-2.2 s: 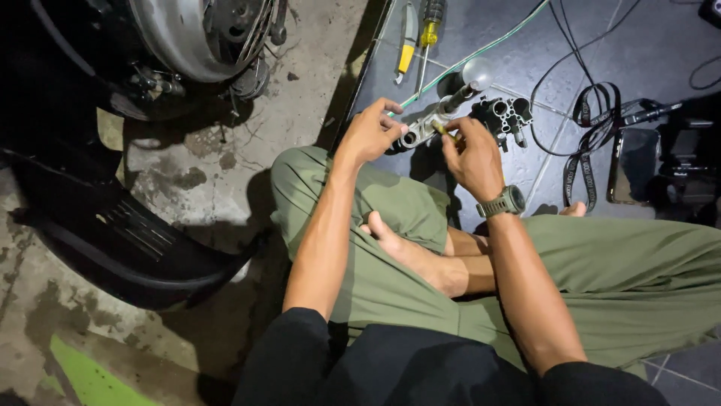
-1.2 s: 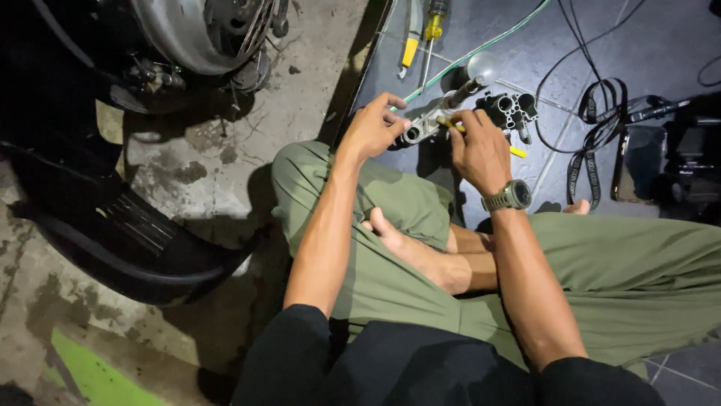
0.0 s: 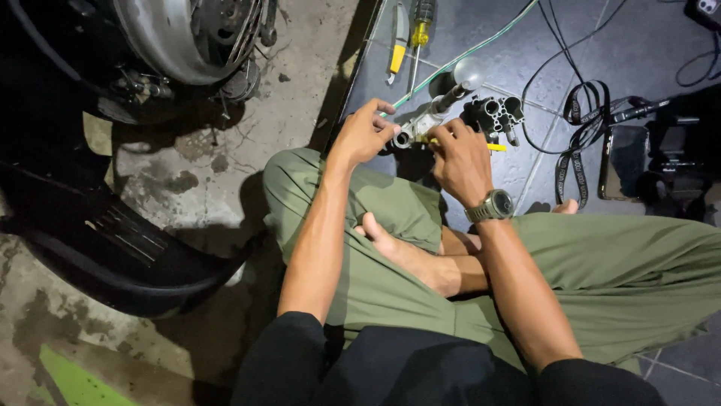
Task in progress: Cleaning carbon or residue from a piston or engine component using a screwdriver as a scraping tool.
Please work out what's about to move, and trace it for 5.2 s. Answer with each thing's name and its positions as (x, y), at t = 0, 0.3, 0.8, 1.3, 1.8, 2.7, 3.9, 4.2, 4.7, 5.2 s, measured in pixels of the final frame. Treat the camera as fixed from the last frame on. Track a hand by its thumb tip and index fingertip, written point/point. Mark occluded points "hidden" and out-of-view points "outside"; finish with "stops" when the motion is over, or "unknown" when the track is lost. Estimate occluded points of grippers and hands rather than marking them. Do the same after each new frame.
small yellow-handled brush: (462, 143) (458, 152) (469, 146) (467, 152) (460, 157) (463, 156) (482, 132) (486, 121) (473, 123) (467, 129)
right hand: (432, 148)/(430, 140) (432, 147)/(432, 142) (445, 135)/(447, 129) (438, 142)/(440, 134) (434, 146)/(436, 138) (438, 143)/(440, 137) (447, 129)/(448, 125) (453, 131)/(449, 124) (447, 139)/(437, 133) (439, 150)/(431, 134)

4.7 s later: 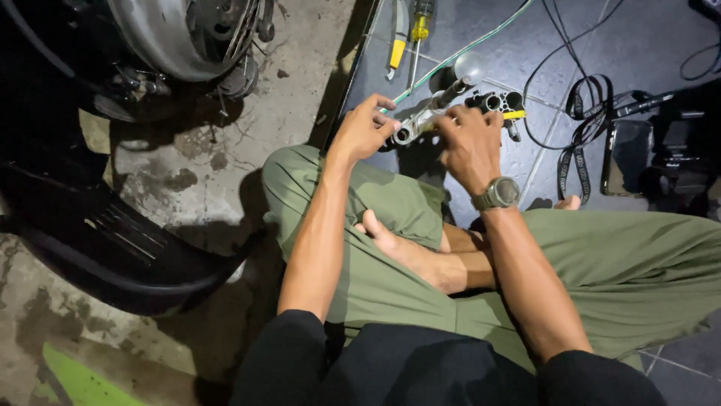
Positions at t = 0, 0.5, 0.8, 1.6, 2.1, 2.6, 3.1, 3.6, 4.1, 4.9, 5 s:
small yellow-handled brush: (473, 121) (467, 127) (463, 129) (460, 140) (468, 140) (453, 145) (444, 148) (452, 142) (471, 143) (470, 146) (459, 154)
right hand: (447, 137)/(437, 130) (439, 147)/(431, 131) (437, 147)/(428, 134) (432, 141)/(431, 140) (439, 135)/(441, 127) (421, 152)/(417, 148) (413, 155)/(407, 150) (422, 154)/(419, 148) (445, 136)/(443, 132) (445, 135)/(444, 132) (430, 146)/(428, 141)

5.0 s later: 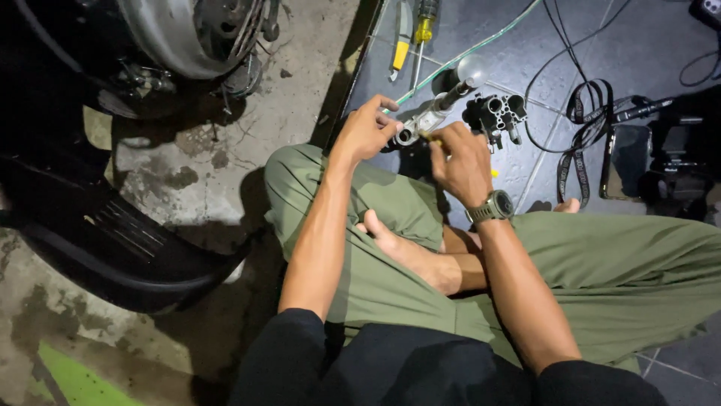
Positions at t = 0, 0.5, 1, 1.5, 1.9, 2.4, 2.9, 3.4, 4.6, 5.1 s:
small yellow-handled brush: (461, 153) (474, 147) (465, 156) (470, 148) (470, 145) (477, 147) (476, 146) (467, 145) (473, 143) (482, 144)
right hand: (432, 145)/(431, 140) (452, 131)/(452, 129) (446, 147)/(451, 145) (452, 131)/(457, 124) (445, 131)/(444, 125) (454, 135)/(455, 128) (453, 130)/(453, 126) (441, 134)/(440, 128) (452, 126)/(450, 122) (459, 133)/(461, 123)

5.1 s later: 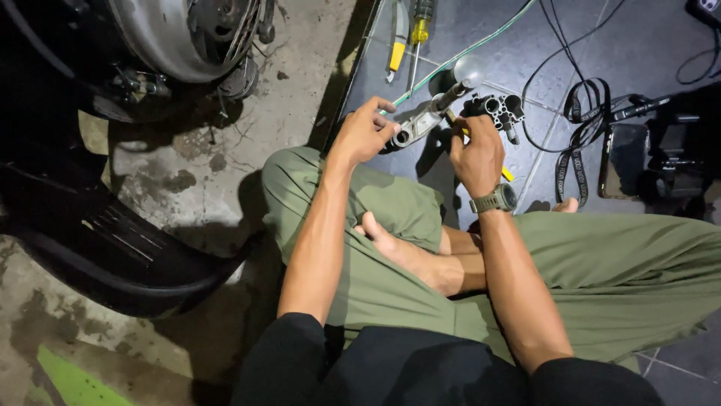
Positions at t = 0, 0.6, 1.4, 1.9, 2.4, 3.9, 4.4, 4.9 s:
small yellow-handled brush: (479, 145) (463, 144) (467, 143) (478, 143) (467, 144) (466, 144) (463, 146) (477, 145)
right hand: (456, 135)/(458, 125) (437, 131)/(436, 128) (442, 130)/(440, 125) (455, 131)/(455, 123) (443, 129)/(441, 125) (442, 128)/(440, 126) (438, 131)/(437, 128) (454, 130)/(454, 126)

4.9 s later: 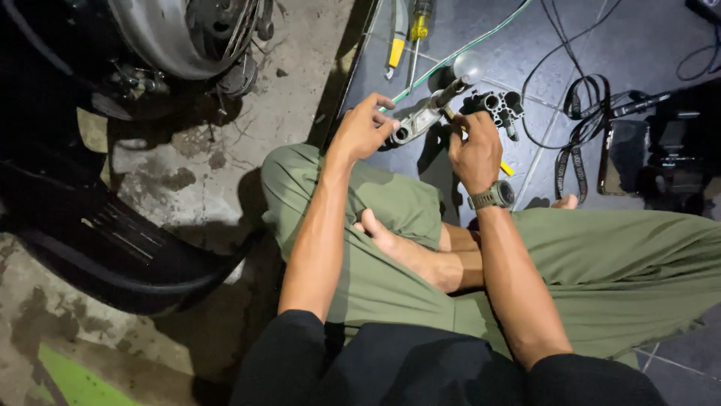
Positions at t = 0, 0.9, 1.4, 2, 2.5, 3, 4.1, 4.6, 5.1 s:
small yellow-handled brush: (478, 142) (468, 144) (468, 143) (467, 145) (465, 142) (478, 143) (474, 142) (471, 142) (462, 141)
right hand: (454, 127)/(454, 123) (443, 129)/(441, 126) (446, 126)/(445, 123) (439, 131)/(439, 125) (437, 129)/(436, 124) (455, 131)/(455, 122) (451, 126)/(450, 122) (449, 126)/(447, 122) (436, 128)/(435, 123)

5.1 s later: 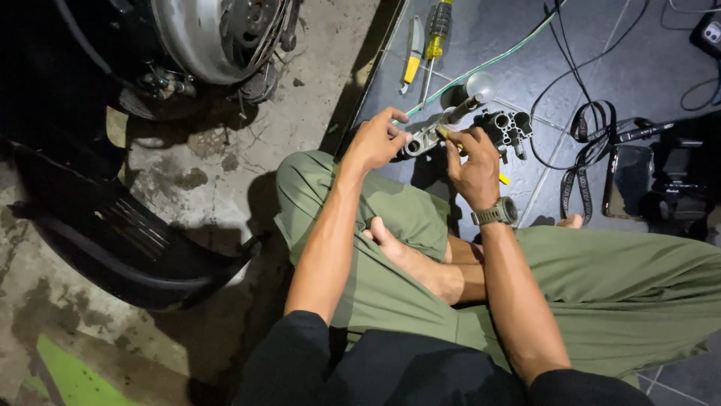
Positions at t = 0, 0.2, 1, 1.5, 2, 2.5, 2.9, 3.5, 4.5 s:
right hand: (448, 142)/(447, 137) (463, 141)/(461, 135) (460, 141)/(458, 136) (452, 144)/(450, 138) (466, 145)/(464, 136) (464, 144)/(463, 136) (459, 147)/(457, 139) (449, 152)/(448, 144) (458, 154)/(450, 146)

